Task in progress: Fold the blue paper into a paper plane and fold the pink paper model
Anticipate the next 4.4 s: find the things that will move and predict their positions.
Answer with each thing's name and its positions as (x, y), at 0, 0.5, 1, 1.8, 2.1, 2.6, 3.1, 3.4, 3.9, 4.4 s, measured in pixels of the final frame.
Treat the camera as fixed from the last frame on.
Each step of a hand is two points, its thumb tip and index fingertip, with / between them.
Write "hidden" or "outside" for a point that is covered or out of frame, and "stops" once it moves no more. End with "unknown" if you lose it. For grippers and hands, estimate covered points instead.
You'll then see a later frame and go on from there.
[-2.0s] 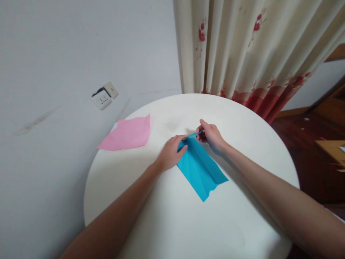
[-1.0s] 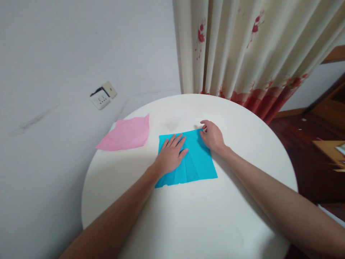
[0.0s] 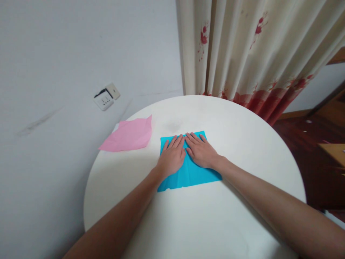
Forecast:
right hand: (187, 149)/(184, 138) (188, 147)/(187, 136) (189, 146)/(188, 136) (194, 141)/(192, 135) (201, 133)/(203, 130) (201, 133)/(203, 129) (200, 138)/(198, 134) (201, 137)/(200, 129) (191, 144)/(186, 142) (190, 148)/(187, 141)

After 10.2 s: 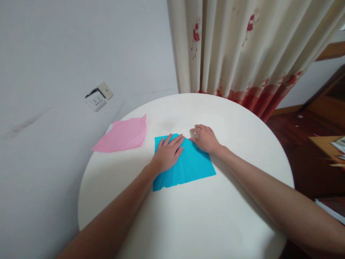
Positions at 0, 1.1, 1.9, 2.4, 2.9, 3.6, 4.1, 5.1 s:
right hand: (191, 139)/(190, 131) (191, 138)/(191, 132) (191, 139)/(191, 132) (191, 139)/(191, 132) (188, 141)/(190, 131) (186, 145)/(188, 132) (187, 143)/(189, 132) (188, 141)/(189, 132)

